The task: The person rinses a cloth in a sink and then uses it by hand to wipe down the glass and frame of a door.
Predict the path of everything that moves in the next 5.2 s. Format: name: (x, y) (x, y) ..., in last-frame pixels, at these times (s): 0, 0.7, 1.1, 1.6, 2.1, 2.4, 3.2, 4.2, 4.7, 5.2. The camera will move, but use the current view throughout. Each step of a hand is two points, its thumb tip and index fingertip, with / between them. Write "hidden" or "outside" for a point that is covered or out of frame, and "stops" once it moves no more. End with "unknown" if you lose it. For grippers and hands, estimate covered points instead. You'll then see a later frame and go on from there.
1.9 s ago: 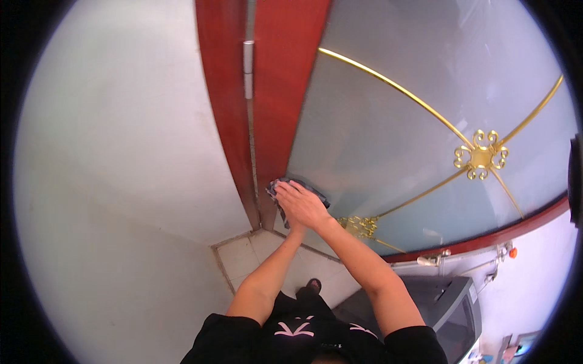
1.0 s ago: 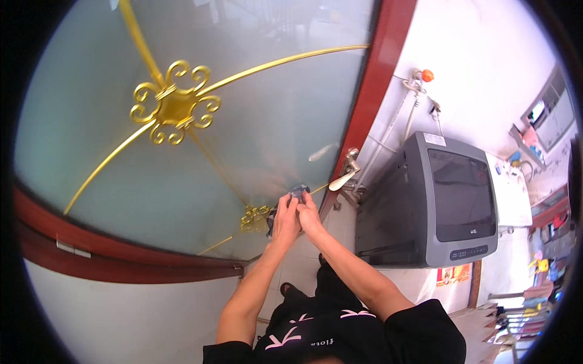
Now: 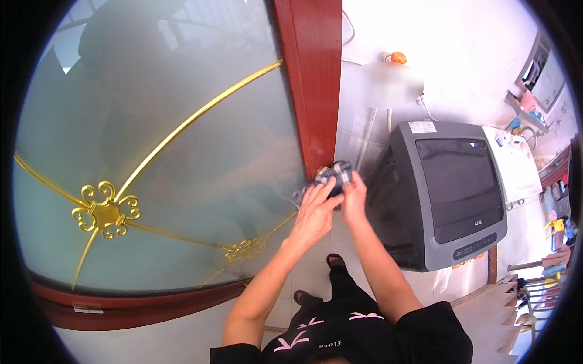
blue plaid cloth: (330, 178) (320, 165) (310, 150) (302, 181) (250, 178) (211, 134) (171, 113) (218, 198) (221, 220) (209, 230)
red-framed frosted glass door: (244, 249) (242, 244) (220, 233) (200, 231) (189, 233) (191, 235) (203, 229) stops
left hand: (325, 205)/(339, 194) (316, 206)/(315, 196) (267, 170)/(261, 167) (222, 169)/(214, 157) (202, 188)/(193, 174) (201, 192)/(195, 181) (161, 114)/(155, 102) (200, 195)/(192, 186) (219, 231)/(225, 228) (209, 240)/(208, 240)
right hand: (345, 177)/(340, 169) (318, 156)/(318, 145) (318, 123)/(315, 129) (290, 185)/(298, 185) (239, 183)/(246, 181) (207, 120)/(203, 123) (167, 106)/(159, 96) (212, 177)/(206, 186) (213, 206)/(211, 214) (196, 218)/(195, 222)

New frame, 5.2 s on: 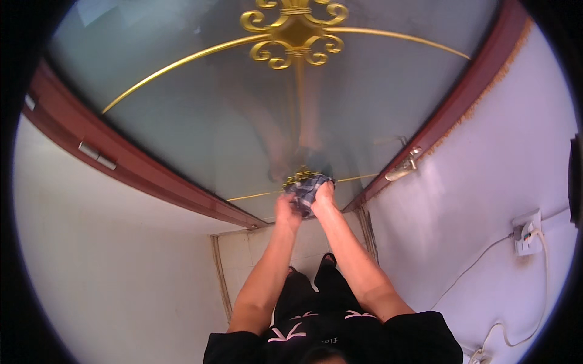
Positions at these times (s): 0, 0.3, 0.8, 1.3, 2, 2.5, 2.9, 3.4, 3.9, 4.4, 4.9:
blue plaid cloth: (306, 191) (254, 183) (210, 197) (189, 197) hidden (82, 106) (180, 191) (204, 200) (195, 194) (248, 192) (238, 201)
left hand: (293, 193)/(293, 189) (234, 188)/(214, 172) (204, 199)/(190, 194) (192, 197)/(170, 194) unknown
right hand: (317, 173)/(311, 172) (274, 166)/(269, 163) (209, 193)/(211, 189) (201, 197)/(201, 192) (154, 199)/(148, 198) (160, 186)/(156, 184) (213, 202)/(209, 202) (252, 217)/(249, 216) (220, 226)/(212, 214) (260, 221)/(261, 212) (259, 228)/(255, 223)

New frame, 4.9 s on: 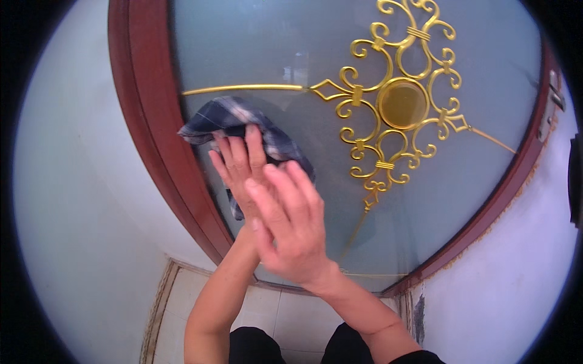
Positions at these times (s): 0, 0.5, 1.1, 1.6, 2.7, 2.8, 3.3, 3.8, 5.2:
blue plaid cloth: (246, 127) (440, 147) (461, 198) (467, 225) (419, 268) (393, 275) (390, 306) (384, 298) (312, 288)
left hand: (290, 159)/(264, 127) (430, 199)/(450, 172) (414, 239)/(437, 226) (406, 247)/(425, 239) (343, 272)/(349, 266) (343, 276)/(349, 273) (339, 283)/(344, 280) (338, 296)/(339, 294) (282, 264)/(290, 266)
right hand: (267, 220)/(263, 182) (421, 219)/(449, 179) (450, 207)/(472, 197) (468, 224)/(488, 215) (417, 262)/(433, 258) (394, 274)/(407, 268) (402, 293)/(396, 296) (399, 282)/(392, 277) (300, 275)/(290, 269)

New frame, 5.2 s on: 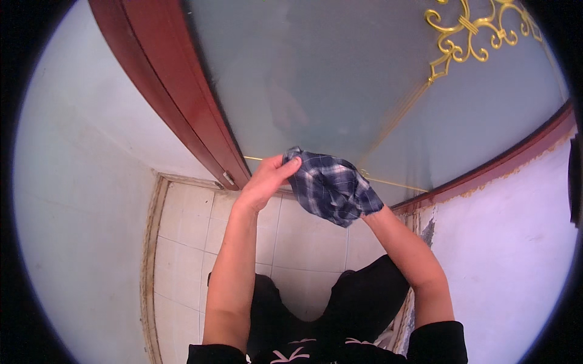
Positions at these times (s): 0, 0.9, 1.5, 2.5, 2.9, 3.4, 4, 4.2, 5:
blue plaid cloth: (332, 187) (310, 162) (333, 131) (265, 121) (267, 120) (268, 121) outside outside (235, 128)
left hand: (297, 156)/(305, 161) (336, 166)/(339, 151) (327, 156)/(334, 130) (292, 140)/(274, 119) (291, 143)/(268, 117) (293, 143)/(267, 117) (328, 25)/outside (328, 49)/(325, 4) (255, 141)/(242, 121)
right hand: (319, 171)/(305, 164) (337, 167)/(329, 163) (378, 138)/(374, 123) unknown

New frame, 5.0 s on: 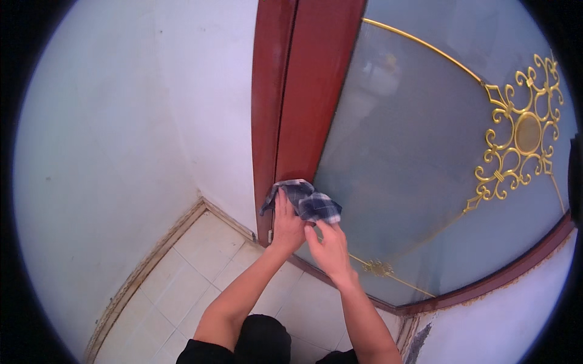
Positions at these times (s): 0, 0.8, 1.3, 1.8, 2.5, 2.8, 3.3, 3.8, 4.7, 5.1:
blue plaid cloth: (303, 200) (298, 221) (361, 228) (358, 265) (350, 272) (400, 301) (381, 307) (368, 306) (367, 307) (319, 281)
left hand: (315, 217)/(312, 197) (298, 235)/(298, 228) (348, 241)/(361, 227) (353, 280)/(366, 274) (340, 285)/(358, 283) (369, 308)/(384, 306) (352, 305)/(361, 298) (344, 309)/(350, 302) (327, 298)/(329, 296) (314, 299)/(316, 298)
right hand: (310, 231)/(313, 214) (292, 260)/(288, 259) (356, 264)/(352, 258) (358, 281)/(351, 278) (365, 279)/(358, 277) (413, 302)/(409, 299) (401, 314)/(397, 309) (380, 304)/(379, 300) (381, 311)/(378, 306) (331, 283)/(324, 279)

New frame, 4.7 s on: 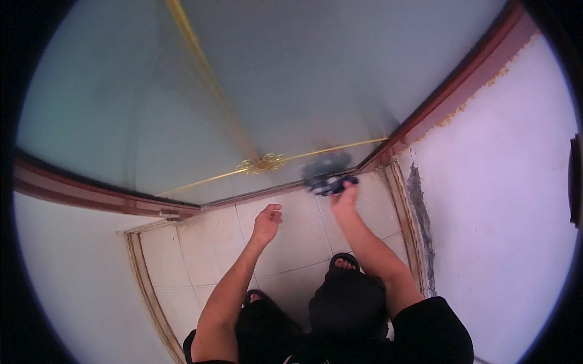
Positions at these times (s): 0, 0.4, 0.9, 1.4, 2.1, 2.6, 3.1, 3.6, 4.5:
blue plaid cloth: (332, 185) (258, 201) (293, 193) (205, 210) (238, 198) (229, 205) (202, 213) (168, 211) (191, 215)
left hand: (278, 213)/(280, 208) (270, 223)/(273, 218) (264, 231)/(266, 222) (213, 219)/(203, 214) (248, 210)/(229, 203) (229, 216)/(224, 206) (195, 212)/(198, 213) (152, 219)/(155, 208) (187, 216)/(188, 213)
right hand: (349, 180)/(343, 176) (271, 193)/(263, 194) (305, 181)/(300, 182) (213, 205)/(211, 207) (247, 195)/(246, 194) (233, 213)/(232, 200) (240, 216)/(242, 211) (228, 220)/(228, 218) (241, 230)/(239, 228)

